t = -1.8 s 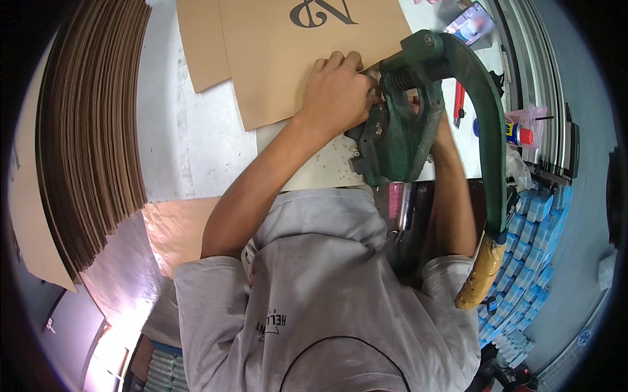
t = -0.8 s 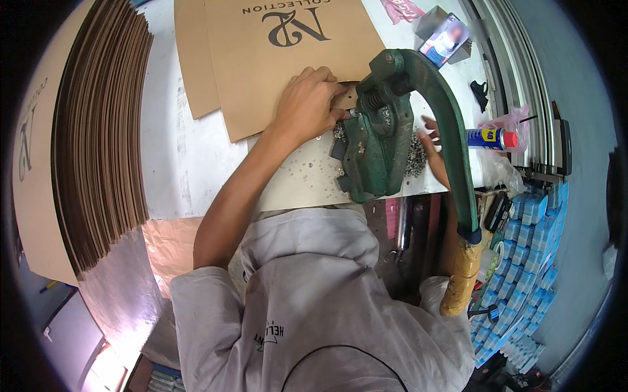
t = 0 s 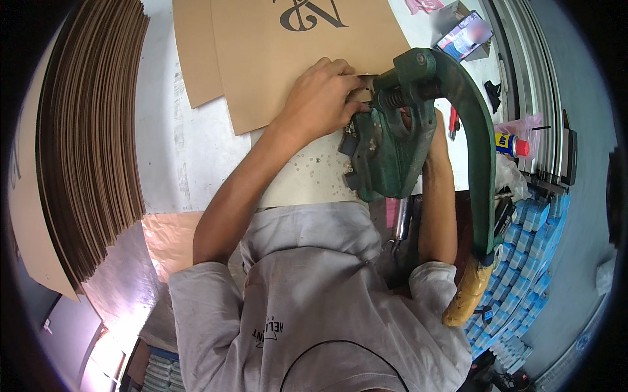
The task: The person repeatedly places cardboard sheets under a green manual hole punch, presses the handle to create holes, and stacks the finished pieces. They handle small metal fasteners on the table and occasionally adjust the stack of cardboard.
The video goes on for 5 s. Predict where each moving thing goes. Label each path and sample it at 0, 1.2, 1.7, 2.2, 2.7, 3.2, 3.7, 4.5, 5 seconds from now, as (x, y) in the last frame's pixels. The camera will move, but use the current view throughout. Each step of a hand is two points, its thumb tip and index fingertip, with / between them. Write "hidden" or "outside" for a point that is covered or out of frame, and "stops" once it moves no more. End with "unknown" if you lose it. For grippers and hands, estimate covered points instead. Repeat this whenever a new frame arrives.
brown paper bag with logo: (304, 39) (304, 59) (307, 53) (306, 23) (287, 15) (287, 24) (358, 35) (356, 46) (359, 46)
green punch press lever with taped handle: (481, 162) (455, 135) (483, 158) stops
left hand: (361, 105)/(364, 83) (367, 112)/(366, 100) (366, 113)/(365, 98) (346, 106)/(353, 88) (286, 100)/(310, 75) (289, 93)/(309, 73) (363, 115)/(367, 100) stops
right hand: (409, 104)/(401, 99) (396, 242)/(416, 182) (496, 167)/(490, 137) (412, 135)/(412, 128) (409, 130)/(411, 119) (377, 120)/(383, 98) (402, 104)/(390, 103) (395, 107)/(387, 103) (395, 110)/(389, 103)

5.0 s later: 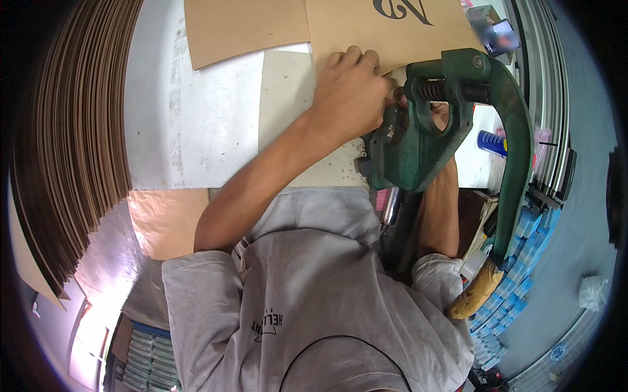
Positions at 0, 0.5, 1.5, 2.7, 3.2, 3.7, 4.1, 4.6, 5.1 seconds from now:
brown paper bag with logo: (388, 27) (387, 33) (365, 30) outside outside outside outside hidden hidden
green punch press lever with taped handle: (518, 169) (518, 169) (482, 151) (514, 200) stops
left hand: (382, 101)/(388, 86) (390, 100)/(391, 85) (386, 97)/(382, 79) (270, 44)/(273, 44) (267, 46)/(272, 47) (263, 45)/(269, 45) (264, 40)/(268, 42) unknown
right hand: (414, 99)/(407, 91) (419, 97)/(410, 89) (390, 237)/(420, 178) (443, 54)/(457, 47) (446, 55)/(461, 51) (449, 55)/(462, 53) (452, 53)/(464, 52) (457, 59)/(469, 56) (456, 59)/(466, 56)

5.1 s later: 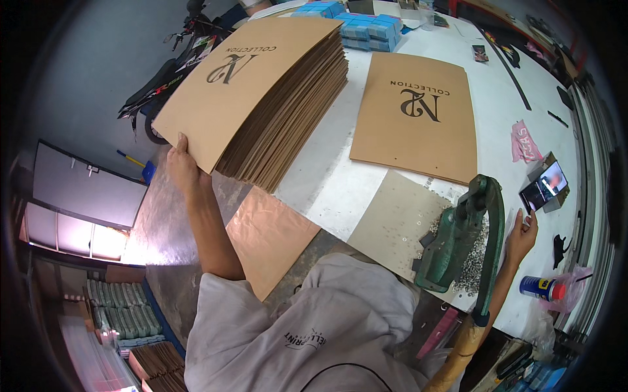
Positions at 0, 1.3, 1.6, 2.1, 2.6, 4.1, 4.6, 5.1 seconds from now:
brown paper bag with logo: (237, 80) (231, 72) (227, 71) (258, 63) stops
pile of small metal eyelets: (471, 260) (471, 260) (471, 260) (471, 260) (471, 260) (479, 245) stops
left hand: (177, 134)/(186, 131) (200, 148)/(174, 152) (193, 153)/(173, 152) (320, 187)/(305, 155) (376, 199)/(376, 178) (373, 205)/(371, 186) stops
right hand: (521, 212)/(532, 210) (512, 212)/(525, 212) (508, 212)/(521, 208) (475, 245)/(478, 238) (486, 244)/(488, 242) (485, 246)/(486, 246) (482, 242)/(485, 244) (482, 242)/(483, 241)

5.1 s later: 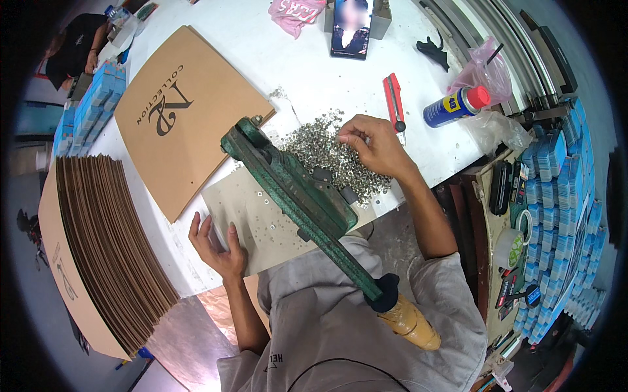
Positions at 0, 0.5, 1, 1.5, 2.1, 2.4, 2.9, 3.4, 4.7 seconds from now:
right hand: (342, 139)/(342, 136) (346, 142)/(345, 136) (353, 186)/(372, 145) (323, 159)/(330, 117) (291, 157)/(289, 147) (327, 140)/(322, 131) (302, 150)/(299, 141) (340, 122)/(340, 110) (339, 149)/(328, 143)

